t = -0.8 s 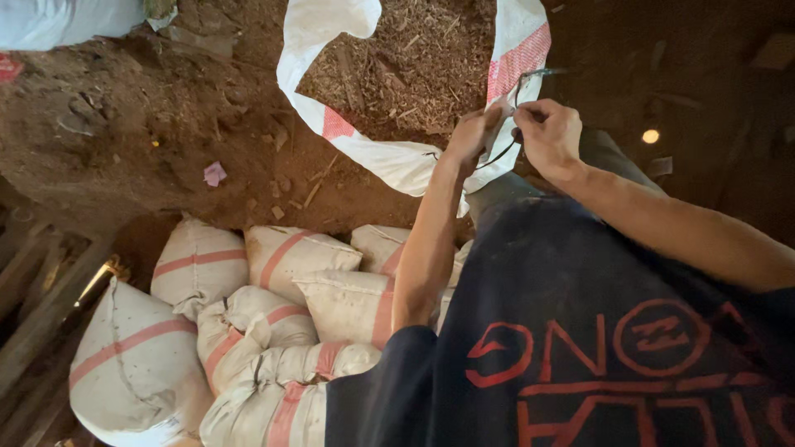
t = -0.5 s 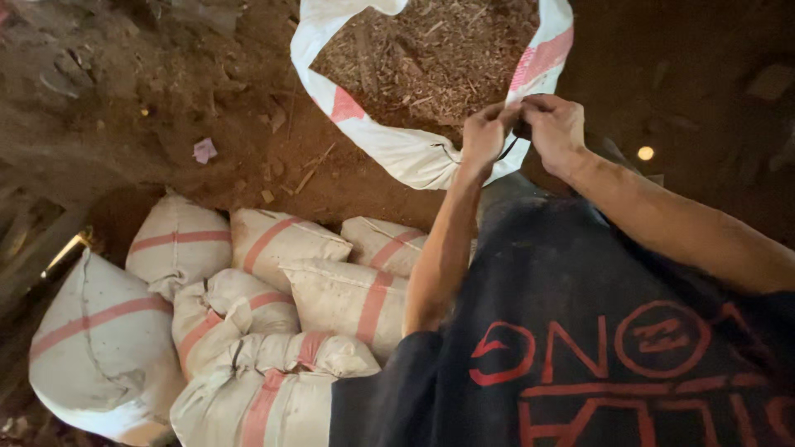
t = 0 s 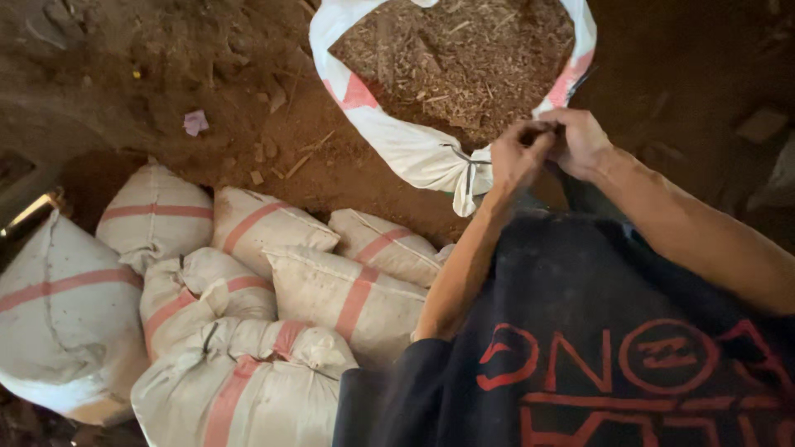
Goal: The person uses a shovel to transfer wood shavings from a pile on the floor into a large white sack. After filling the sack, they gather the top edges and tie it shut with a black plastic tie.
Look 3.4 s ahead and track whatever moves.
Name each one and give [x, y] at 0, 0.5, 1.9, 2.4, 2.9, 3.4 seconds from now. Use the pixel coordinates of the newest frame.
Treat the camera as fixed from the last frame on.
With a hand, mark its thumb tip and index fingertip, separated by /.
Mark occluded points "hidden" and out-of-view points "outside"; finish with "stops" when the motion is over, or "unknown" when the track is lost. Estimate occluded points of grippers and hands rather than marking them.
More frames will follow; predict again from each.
large white sack of wood shavings with red stripe: [452, 89] [459, 87] [451, 94] [437, 73] [426, 52] [438, 15]
black plastic tie: [527, 137] [475, 101] hidden [396, 77] [396, 89] [411, 86]
left hand: [547, 126]/[541, 120] [498, 91]/[490, 81] [476, 162]/[431, 153] [408, 121]/[406, 119] [411, 107]/[406, 109] [422, 92]/[420, 89]
right hand: [545, 109]/[535, 113] [546, 116]/[544, 116] [384, 105]/[387, 114] [405, 86]/[413, 98] [404, 99]/[412, 108] [418, 94]/[422, 102]

